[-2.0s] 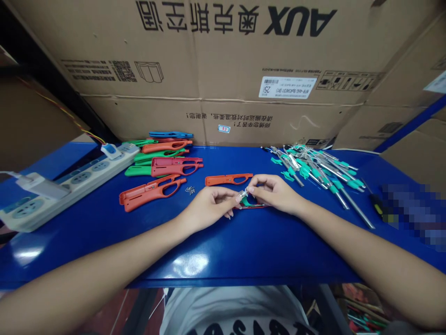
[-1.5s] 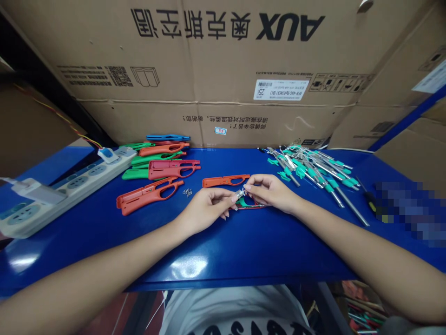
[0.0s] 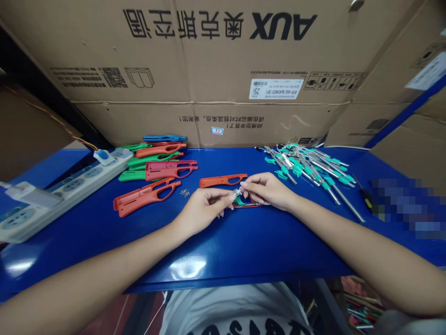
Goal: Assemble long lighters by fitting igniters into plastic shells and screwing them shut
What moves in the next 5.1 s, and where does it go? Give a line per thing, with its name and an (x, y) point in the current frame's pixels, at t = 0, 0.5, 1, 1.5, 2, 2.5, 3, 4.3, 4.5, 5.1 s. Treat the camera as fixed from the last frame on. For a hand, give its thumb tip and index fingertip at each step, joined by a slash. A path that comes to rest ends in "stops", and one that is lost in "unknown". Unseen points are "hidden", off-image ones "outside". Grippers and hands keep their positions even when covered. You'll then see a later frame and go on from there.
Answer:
red long lighter shell body: (242, 205) (242, 205) (236, 201) (236, 200) (231, 202) (230, 203) (229, 201) (234, 199) stops
igniter with white and green fittings: (238, 193) (236, 194) (231, 201) (230, 202) (229, 201) (231, 202) (234, 199) stops
left hand: (236, 199)/(239, 201) (236, 198)/(235, 193) (225, 202)/(225, 200) (225, 205)/(227, 203) (220, 205)/(226, 204) (215, 210)/(215, 212) (209, 221)/(221, 205) (234, 219)/(241, 203) (234, 219)/(240, 203) (233, 217)/(244, 202)
right hand: (240, 183)/(245, 196) (242, 179)/(240, 190) (246, 174)/(242, 180) (246, 176)/(242, 182) (240, 195)/(234, 197) (241, 203)/(232, 203) (245, 188)/(244, 191) (255, 198)/(252, 204) (256, 198)/(253, 203) (256, 184)/(238, 180)

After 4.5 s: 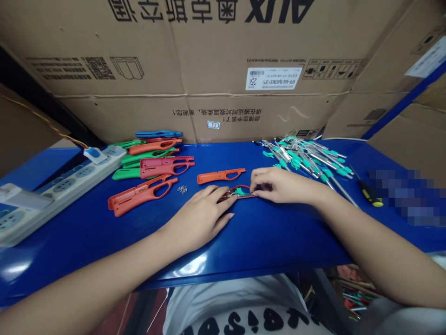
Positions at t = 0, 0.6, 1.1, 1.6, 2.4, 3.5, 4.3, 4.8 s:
red long lighter shell body: (233, 195) (235, 193) (235, 196) (235, 196) (235, 198) (236, 199) (233, 187) (235, 177)
orange plastic shell half: (220, 176) (220, 176) (235, 173) (238, 184) (238, 185) (236, 194) (233, 184) (235, 174)
left hand: (232, 214)/(239, 198) (231, 212)/(243, 197) (225, 192)/(233, 178) (225, 193)/(233, 181) (226, 196)/(235, 186) (228, 204)/(233, 195) (229, 194)/(228, 184) (223, 183)/(222, 180)
right hand: (255, 192)/(252, 197) (254, 178)/(236, 175) (257, 177)/(258, 176) (250, 180)/(251, 177) (246, 195)/(240, 181) (246, 200)/(238, 188) (250, 189)/(247, 188) (258, 178)/(256, 176)

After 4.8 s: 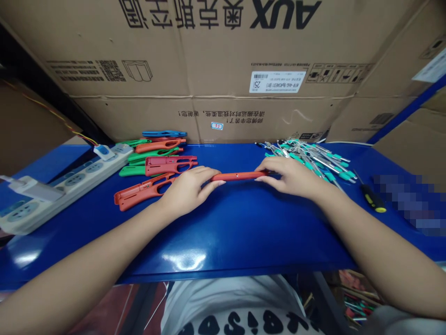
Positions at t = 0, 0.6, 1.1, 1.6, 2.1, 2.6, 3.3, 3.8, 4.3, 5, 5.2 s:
red long lighter shell body: (236, 177) (234, 185) (230, 187) (233, 192) (222, 187) (229, 198) (227, 188) (230, 195) (227, 191) (229, 189) (230, 190)
left hand: (224, 182)/(223, 179) (229, 196)/(231, 180) (231, 197)/(230, 184) (230, 199)/(233, 186) (220, 192)/(222, 186) (230, 201)/(229, 197) (224, 193)/(219, 193) (224, 199)/(222, 197) (225, 195)/(220, 199) (231, 197)/(231, 186) (232, 199)/(226, 189)
right hand: (258, 179)/(257, 177) (255, 178)/(251, 183) (250, 188)/(240, 184) (245, 194)/(246, 191) (261, 176)/(260, 171) (239, 200)/(238, 194) (249, 189)/(246, 186) (245, 195)/(243, 200) (250, 189)/(243, 191) (251, 188)/(251, 187) (255, 185)/(260, 183)

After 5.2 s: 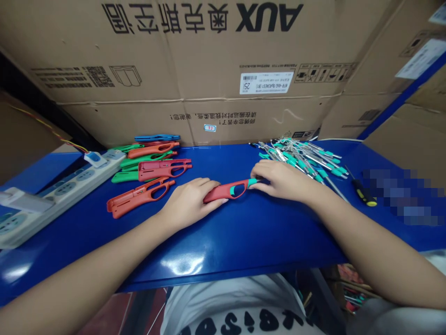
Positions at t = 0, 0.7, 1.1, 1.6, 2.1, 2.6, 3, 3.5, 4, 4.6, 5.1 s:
red long lighter shell body: (224, 192) (226, 198) (228, 197) (233, 196) (240, 199) (233, 201) (218, 201) (217, 201) (218, 200) (242, 200) (241, 199)
black and yellow screwdriver: (360, 190) (360, 190) (360, 190) (363, 187) (372, 174) (202, 165) (195, 177) (195, 178) (198, 174) (243, 153) (248, 156)
left hand: (226, 200)/(220, 191) (224, 205)/(223, 195) (222, 203)/(224, 189) (219, 202)/(228, 192) (219, 211)/(240, 200) (228, 225)/(242, 212) (236, 235)/(242, 211) (234, 233)/(242, 214) (232, 231)/(240, 214) (231, 227)/(247, 200) (229, 199)/(231, 190)
right hand: (249, 185)/(254, 183) (253, 195)/(261, 196) (265, 171)/(269, 179) (348, 184)/(360, 183) (356, 164)/(351, 160) (213, 154)/(214, 160) (208, 164)/(209, 171) (206, 166)/(208, 171) (211, 160)/(212, 167) (260, 132)/(257, 147) (259, 130)/(258, 150)

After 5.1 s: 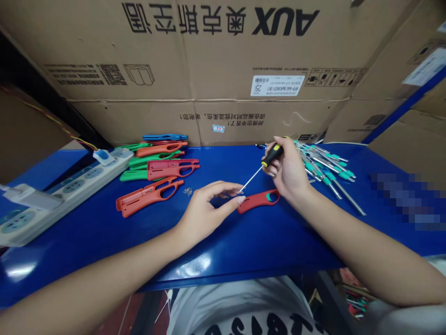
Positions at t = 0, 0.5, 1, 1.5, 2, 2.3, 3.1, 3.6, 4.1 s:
black and yellow screwdriver: (270, 156) (269, 158) (269, 159) (275, 155) (276, 155) (276, 155) (254, 169) stops
left hand: (244, 199)/(244, 190) (243, 198)/(244, 201) (242, 199)/(245, 200) (245, 199)/(244, 201) (245, 203)/(246, 204) (244, 205)/(245, 205) (249, 217)/(248, 220) (246, 221)/(247, 195) (242, 215)/(248, 199)
right hand: (275, 131)/(272, 151) (272, 132)/(269, 153) (273, 132)/(270, 153) (280, 125)/(274, 149) (286, 123)/(275, 149) (279, 129)/(272, 150) (248, 183)/(241, 145) (249, 176)/(245, 142) (247, 178)/(241, 149)

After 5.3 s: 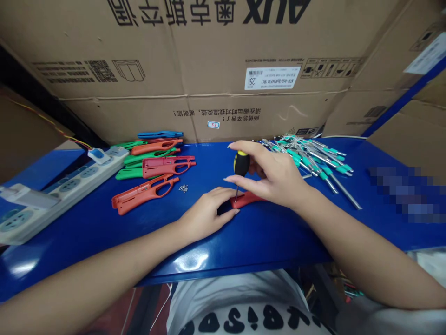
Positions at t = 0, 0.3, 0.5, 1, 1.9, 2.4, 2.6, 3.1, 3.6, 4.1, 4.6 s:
black and yellow screwdriver: (241, 166) (238, 164) (241, 168) (241, 164) (243, 167) (251, 169) (245, 167) (242, 164) (245, 171) (252, 170) (251, 170)
right hand: (228, 182)/(227, 149) (237, 171)/(228, 145) (237, 175)/(225, 149) (251, 156)/(228, 142) (246, 162)/(229, 147) (237, 175)/(236, 155) (249, 160)/(229, 141) (248, 160)/(227, 139) (244, 169)/(233, 154) (238, 177)/(237, 159) (242, 168)/(236, 156)

